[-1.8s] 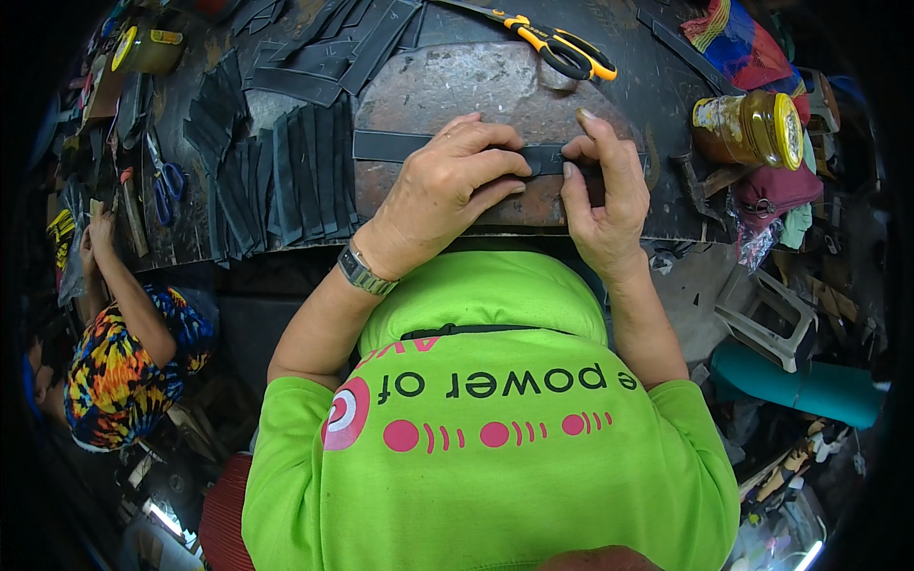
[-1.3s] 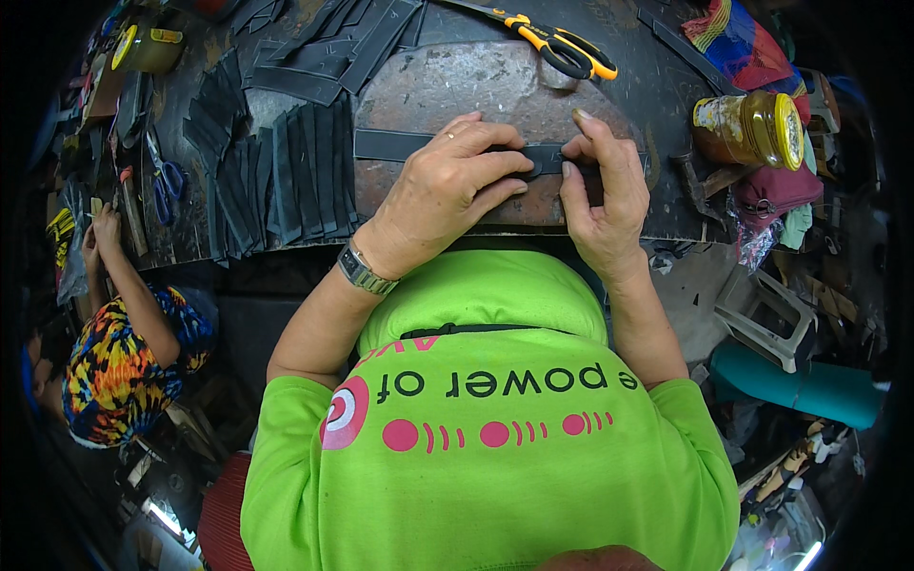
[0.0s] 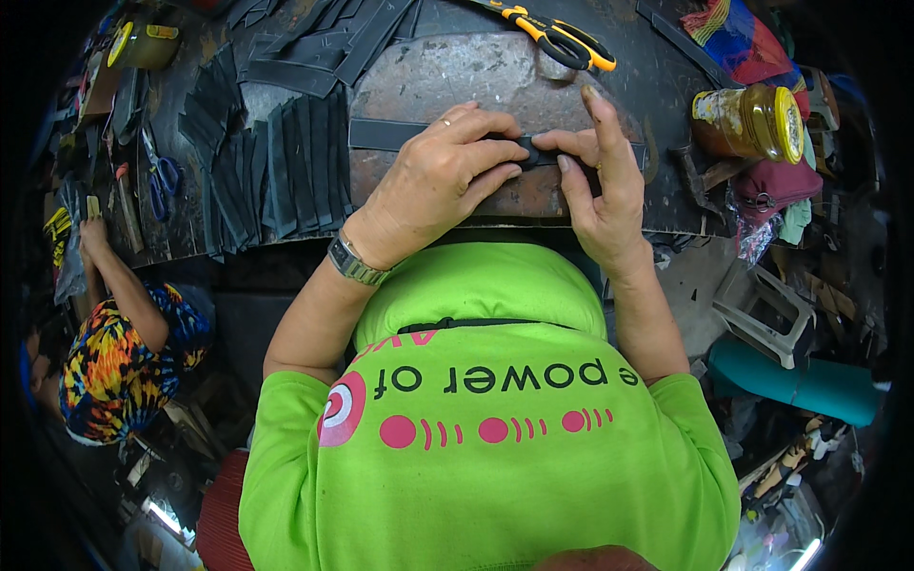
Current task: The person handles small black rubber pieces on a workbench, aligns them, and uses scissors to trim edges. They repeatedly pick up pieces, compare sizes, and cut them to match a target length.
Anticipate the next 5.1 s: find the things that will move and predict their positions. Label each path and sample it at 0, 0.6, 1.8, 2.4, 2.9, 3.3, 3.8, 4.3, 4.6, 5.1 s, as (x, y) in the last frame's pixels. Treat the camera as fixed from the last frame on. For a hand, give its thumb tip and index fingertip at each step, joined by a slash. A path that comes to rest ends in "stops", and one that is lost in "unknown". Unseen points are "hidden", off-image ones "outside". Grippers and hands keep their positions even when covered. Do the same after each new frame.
black rubber strip: (528, 150) (520, 147) (544, 146) (528, 172) (516, 179) (522, 161) (538, 169) (527, 150) (497, 169) (481, 151)
left hand: (508, 170)/(521, 151) (498, 184)/(521, 155) (523, 159)/(533, 127) (507, 174)/(502, 176) (496, 183)/(488, 193) (501, 165)/(522, 141) (536, 167)/(564, 144) (504, 148)/(532, 112) (507, 154)/(517, 123) (491, 157)/(538, 141)
right hand: (564, 158)/(581, 91) (583, 156)/(629, 87) (639, 162)/(666, 108) (629, 206)/(636, 151) (616, 236)/(642, 203) (610, 191)/(647, 128) (643, 177)/(628, 132) (632, 179)/(624, 132) (609, 198)/(629, 141) (589, 244)/(601, 158)

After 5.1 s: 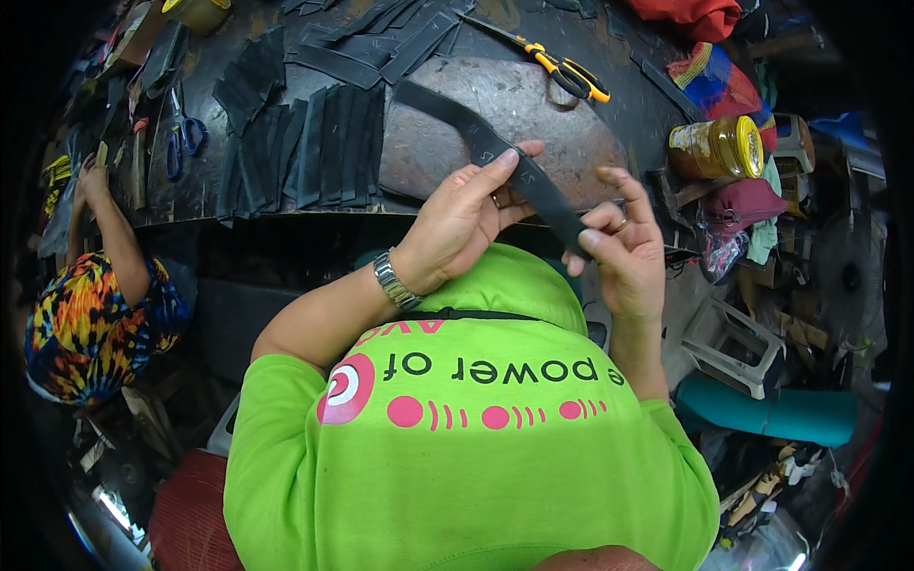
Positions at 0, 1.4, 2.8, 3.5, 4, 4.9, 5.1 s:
black rubber strip: (497, 153) (512, 120) stops
yellow and black scissors: (548, 61) (605, 169) (557, 221) stops
left hand: (507, 156)/(543, 151) (513, 148)/(515, 72) (527, 156)/(524, 70) (526, 153)/(519, 67) stops
right hand: (581, 237)/(593, 169) (588, 212)/(575, 156) (542, 264)/(539, 211) (537, 267)/(534, 217) (539, 272)/(534, 220) (531, 267)/(534, 218) (529, 269)/(534, 218)

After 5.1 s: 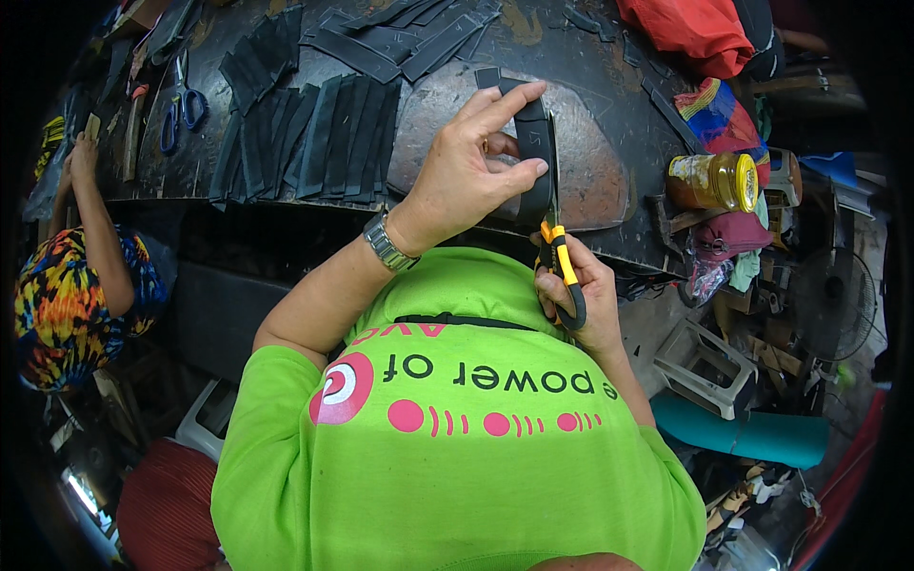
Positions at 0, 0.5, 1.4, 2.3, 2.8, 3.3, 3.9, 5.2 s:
black rubber strip: (533, 134) (536, 141) (524, 139) (550, 173) (514, 171) (514, 179) (528, 185) (678, 123)
yellow and black scissors: (556, 240) (557, 239) (606, 181) (583, 127) stops
left hand: (537, 168)/(541, 85) (540, 178)/(547, 94) (538, 165)/(541, 102) (540, 149)/(531, 105) (487, 143)/(479, 86) (480, 160)/(495, 132) (497, 182)/(528, 141) (484, 163)/(491, 147)
right hand: (528, 282)/(534, 232) (531, 279)/(534, 232) (590, 218)/(643, 155) (570, 191)/(600, 120) (570, 211)/(581, 143) (548, 200)/(562, 145) (562, 197)/(566, 136) (721, 147)/(730, 140)

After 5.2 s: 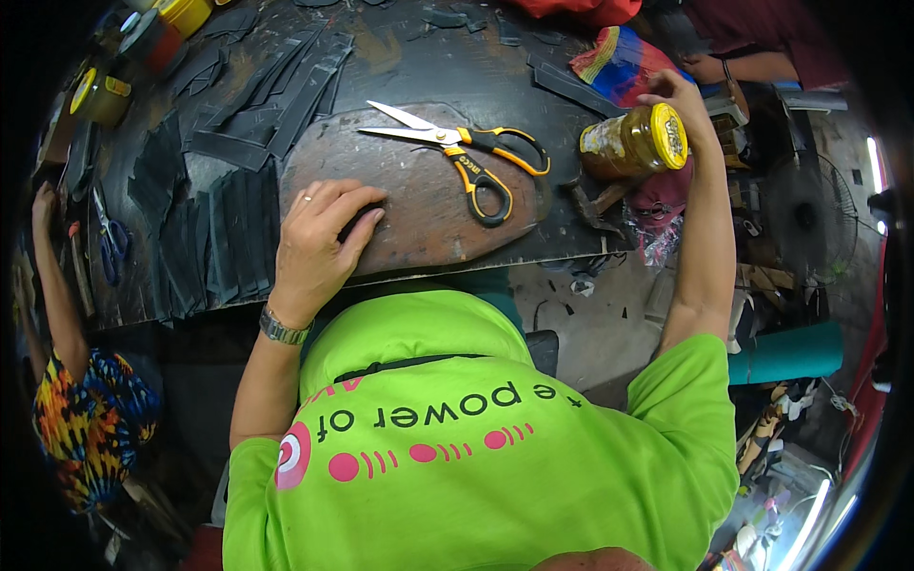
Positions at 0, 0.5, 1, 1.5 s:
yellow and black scissors: (460, 143) (460, 143) (477, 151) (506, 109)
right hand: (641, 95)/(649, 84) (573, 163)/(615, 114) (517, 183)/(516, 138) (534, 130)/(546, 86)

